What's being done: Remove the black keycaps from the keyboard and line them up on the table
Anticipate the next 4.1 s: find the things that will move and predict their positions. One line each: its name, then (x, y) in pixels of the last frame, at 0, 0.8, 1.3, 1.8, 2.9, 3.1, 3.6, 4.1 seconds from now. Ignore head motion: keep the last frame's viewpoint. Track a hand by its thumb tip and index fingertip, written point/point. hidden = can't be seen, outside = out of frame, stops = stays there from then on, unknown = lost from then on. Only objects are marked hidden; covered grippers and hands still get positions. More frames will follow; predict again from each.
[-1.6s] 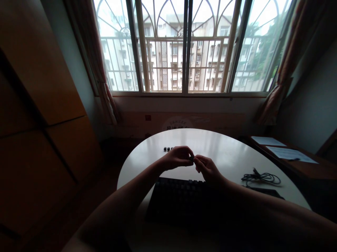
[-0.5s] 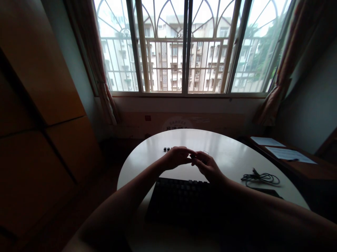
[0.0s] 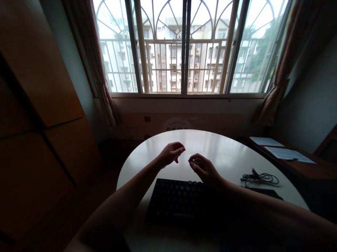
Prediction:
wire keycap puller: (197, 162) (197, 162) (197, 161) (190, 161) hidden hidden (205, 153) (196, 167)
black keycap: (189, 159) (190, 162) (191, 163) (185, 167) (178, 151) stops
left hand: (187, 150)/(185, 152) (192, 160)/(190, 169) (189, 164)/(186, 173) (175, 171)/(169, 174) stops
right hand: (190, 164)/(190, 164) (189, 164)/(189, 162) (191, 165)/(189, 165) (189, 170)/(186, 169) (179, 154)/(178, 151) (180, 153)/(178, 148) (200, 139)/(193, 156) (191, 171)/(192, 172)

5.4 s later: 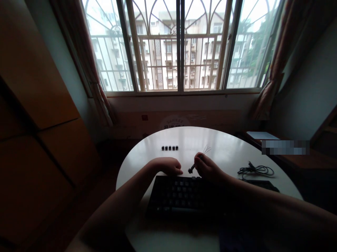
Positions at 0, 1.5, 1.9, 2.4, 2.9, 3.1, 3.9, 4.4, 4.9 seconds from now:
black keycap: (190, 171) (187, 159) (182, 155) (190, 164) (191, 162) (191, 161) (190, 163) (191, 166) (192, 156)
left hand: (182, 174)/(175, 176) (189, 161)/(186, 164) (185, 157)/(182, 161) (193, 163)/(190, 169) (193, 163)/(191, 170) (193, 163)/(191, 169) (191, 164)/(190, 169) (190, 167)/(189, 172) (184, 174)/(180, 178)
right hand: (194, 160)/(196, 165) (196, 160)/(194, 161) (201, 153)/(197, 160) (201, 155)/(194, 158) (193, 166)/(191, 163) (192, 166)/(191, 163) (191, 165)/(190, 163) (191, 168)/(188, 167) (194, 158)/(192, 158)

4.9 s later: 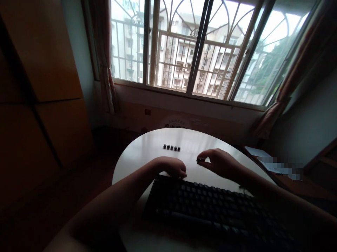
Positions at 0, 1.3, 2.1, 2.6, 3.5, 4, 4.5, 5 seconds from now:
black keycap: (199, 161) (183, 149) stops
right hand: (199, 162)/(197, 162) (183, 151)/(182, 146) (202, 174)/(198, 172) (202, 172)/(201, 175) (199, 176)/(201, 182) (201, 172)/(203, 179) stops

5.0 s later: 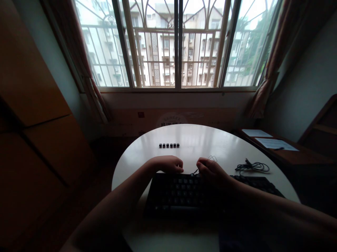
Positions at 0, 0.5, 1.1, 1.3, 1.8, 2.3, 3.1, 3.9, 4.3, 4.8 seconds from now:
black keycap: hidden hidden hidden hidden hidden hidden (192, 174) (195, 169) (193, 166) (189, 160)
left hand: (182, 172)/(180, 173) (186, 175)/(181, 173) (185, 178)/(183, 174) (185, 178)/(183, 174) (187, 176)/(188, 175) (190, 178)/(191, 177) (188, 177)/(192, 177) (193, 174)/(195, 172) (194, 171)/(195, 169) (191, 162)/(192, 157)
right hand: (196, 164)/(199, 172) (196, 164)/(200, 172) (196, 165)/(199, 173) (196, 165)/(199, 173) (194, 168)/(196, 172) (192, 173)/(193, 173) (194, 171)/(194, 172) (196, 167)/(197, 168) (196, 167)/(197, 168) (198, 162)/(201, 165)

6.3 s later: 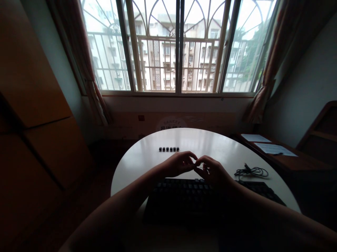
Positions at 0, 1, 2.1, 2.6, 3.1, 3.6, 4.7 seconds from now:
wire keycap puller: (205, 167) (205, 167) (217, 168) hidden hidden hidden (205, 161)
black keycap: (195, 165) (194, 165) (203, 166) (187, 148) (182, 149) stops
left hand: (197, 168)/(197, 162) (195, 168)/(198, 157) (188, 174)/(188, 175) (188, 179)/(186, 180) (188, 180)/(185, 180) (187, 180)/(186, 181) (185, 178)/(184, 178)
right hand: (195, 169)/(197, 168) (194, 168)/(193, 165) (206, 169)/(202, 164) (187, 149)/(186, 149) (181, 152)/(181, 151) (182, 152)/(181, 150) (202, 163)/(198, 161)

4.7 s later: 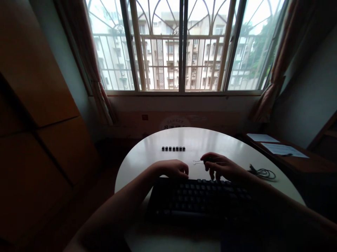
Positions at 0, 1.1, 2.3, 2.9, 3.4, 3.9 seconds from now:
wire keycap puller: (207, 162) (206, 167) (212, 162) (207, 168) (220, 159) (211, 168)
black keycap: hidden (199, 182) (200, 170) (194, 166) (189, 157) (198, 167)
left hand: (186, 178)/(186, 178) (181, 174)/(180, 172) (181, 173)/(179, 172) (196, 167)/(193, 171) (191, 158)/(188, 164) (201, 174)/(196, 175)
right hand: (204, 163)/(201, 161) (202, 162)/(204, 170) (208, 161)/(208, 167) (202, 169)/(202, 172) (214, 159)/(211, 164) (201, 175)/(196, 169)

